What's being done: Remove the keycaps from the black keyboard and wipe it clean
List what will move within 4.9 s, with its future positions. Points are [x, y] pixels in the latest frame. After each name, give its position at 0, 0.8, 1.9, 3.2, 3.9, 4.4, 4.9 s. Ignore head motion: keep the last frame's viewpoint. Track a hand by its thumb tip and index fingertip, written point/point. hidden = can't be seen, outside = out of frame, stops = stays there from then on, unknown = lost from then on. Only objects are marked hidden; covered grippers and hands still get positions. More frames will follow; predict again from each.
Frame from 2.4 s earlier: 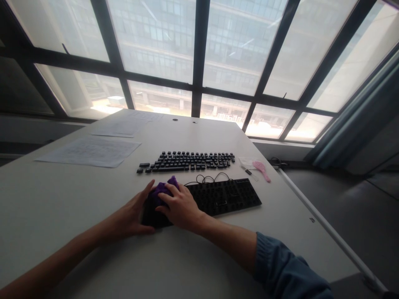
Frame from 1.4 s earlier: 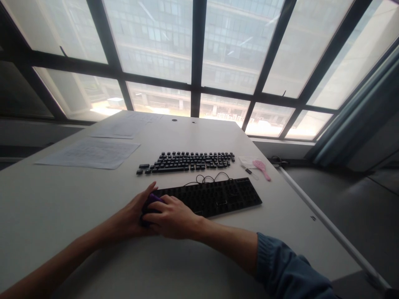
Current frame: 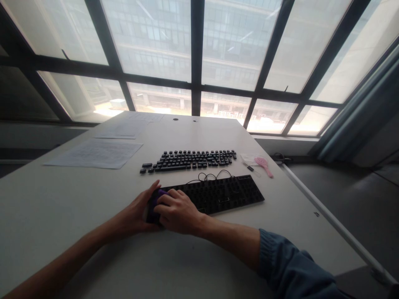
purple cloth: [156, 202] [176, 183] [161, 205] [157, 194] [176, 187] [185, 179] [171, 196]
left hand: [158, 225]/[157, 182] [158, 223]/[157, 182] [158, 225]/[157, 183] [154, 200]/[155, 191] [161, 224]/[163, 186] stops
right hand: [159, 215]/[156, 213] [173, 198]/[166, 190] [161, 215]/[157, 211] [161, 204]/[159, 189] [171, 200]/[172, 183] [183, 188]/[182, 185] [158, 214]/[167, 206]

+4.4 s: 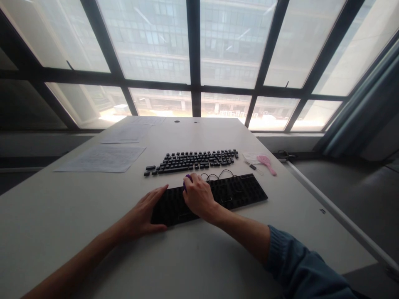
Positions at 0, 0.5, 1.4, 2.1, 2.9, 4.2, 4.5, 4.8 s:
purple cloth: [188, 180] [174, 197] [227, 185] [232, 186] [236, 195] [205, 186] [199, 189] [192, 194]
right hand: [185, 189]/[185, 186] [162, 215]/[171, 207] [226, 186]/[223, 189] [236, 190]/[229, 191] [242, 203]/[231, 204] [207, 196]/[200, 187] [202, 193]/[194, 193] [194, 199]/[188, 197]

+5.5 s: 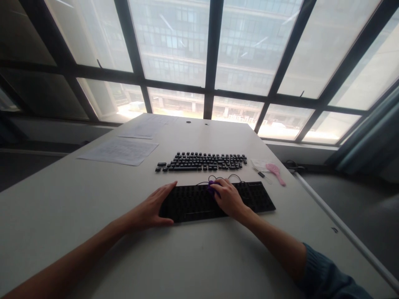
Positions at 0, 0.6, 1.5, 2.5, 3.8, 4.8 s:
purple cloth: [212, 188] [259, 186] [254, 186] [294, 179] [296, 200] [296, 200]
right hand: [216, 192]/[208, 188] [261, 186]/[256, 181] [252, 189]/[248, 182] [295, 177]/[293, 171] [244, 197]/[237, 196] [251, 195]/[245, 193]

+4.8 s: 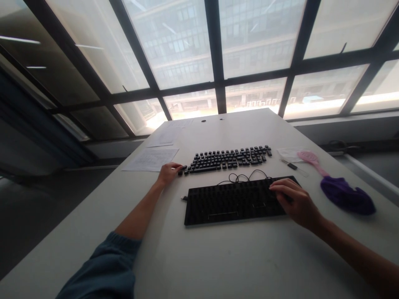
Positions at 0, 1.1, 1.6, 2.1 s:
wide black keycap: [183, 168] [181, 163] [193, 204] [190, 210]
left hand: [182, 168]/[182, 167] [183, 164]/[182, 163] [190, 208]/[193, 206] [191, 212]/[195, 211]
right hand: [278, 193]/[270, 191] [278, 193]/[271, 192] [277, 194]/[270, 193] [223, 209]/[214, 209]

